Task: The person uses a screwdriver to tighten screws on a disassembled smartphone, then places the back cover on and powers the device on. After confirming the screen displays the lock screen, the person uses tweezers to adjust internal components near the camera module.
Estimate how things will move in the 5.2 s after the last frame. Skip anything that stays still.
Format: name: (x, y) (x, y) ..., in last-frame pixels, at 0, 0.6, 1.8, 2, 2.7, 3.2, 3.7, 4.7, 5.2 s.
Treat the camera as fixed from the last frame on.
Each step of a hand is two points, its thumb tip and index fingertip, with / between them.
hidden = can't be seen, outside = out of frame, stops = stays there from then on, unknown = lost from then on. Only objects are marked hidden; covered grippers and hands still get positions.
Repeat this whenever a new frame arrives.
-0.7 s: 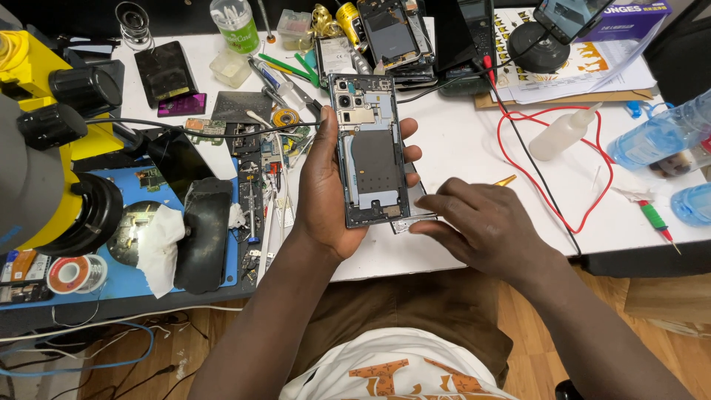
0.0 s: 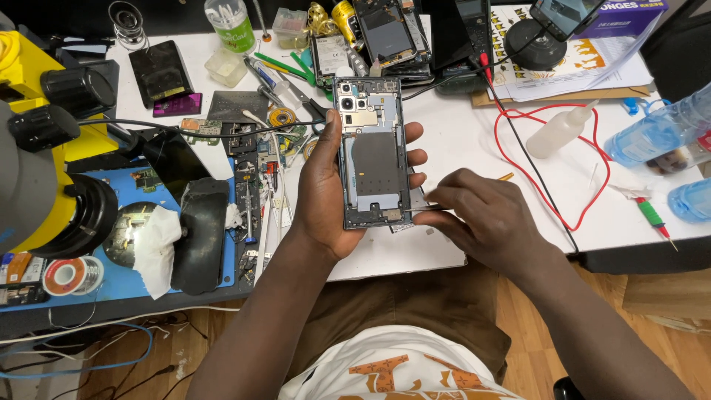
opened smartphone with exposed internals: (372, 152) (371, 154) (415, 196) stops
thin metal tweezers: (428, 208) (455, 187) (496, 155) (497, 155) (488, 157) (493, 154) (482, 148) (492, 154) (486, 149)
left hand: (329, 114)/(417, 131) (336, 114)/(412, 132) (404, 150)/(460, 168) (401, 147)/(456, 162) (408, 151)/(461, 172) (402, 149)/(457, 161) (402, 148)/(455, 160) (406, 149)/(463, 167) (404, 147)/(461, 164)
right hand: (423, 208)/(432, 198) (456, 190)/(459, 185) (485, 153)/(497, 147) (486, 158)/(494, 147) (481, 157)/(486, 154) (484, 152)/(490, 147) (485, 150)/(483, 144) (484, 149)/(489, 146) (481, 149)/(488, 148)

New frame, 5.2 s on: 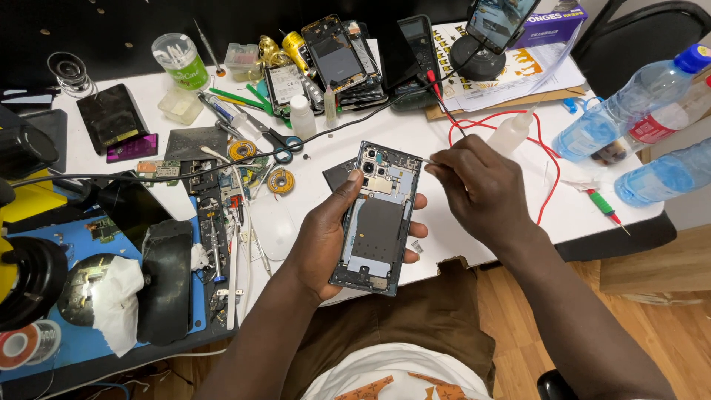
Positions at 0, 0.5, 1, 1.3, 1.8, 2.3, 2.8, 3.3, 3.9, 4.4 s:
opened smartphone with exposed internals: (375, 219) (376, 218) (379, 221) (378, 220) (377, 219) (379, 218) (380, 219) (377, 219) (357, 199) (351, 196)
thin metal tweezers: (437, 163) (433, 163) (434, 167) (439, 169) (436, 171) (438, 160) (430, 164) (429, 166) (416, 194) (395, 190)
left hand: (355, 171)/(414, 181) (357, 172)/(414, 182) (359, 174)/(417, 183) (358, 174)/(417, 182) (355, 171)/(416, 179) (362, 176)/(412, 182) (362, 177)/(411, 181) (360, 176)/(409, 180) (326, 162)/(383, 163) (317, 159)/(375, 156)
right hand: (432, 164)/(438, 162) (432, 166)/(435, 158) (431, 168)/(434, 161) (434, 167)/(438, 164) (430, 170)/(434, 167) (436, 162)/(442, 162) (436, 165)/(432, 156) (436, 169)/(434, 163) (412, 198)/(416, 191) (403, 192)/(404, 186)

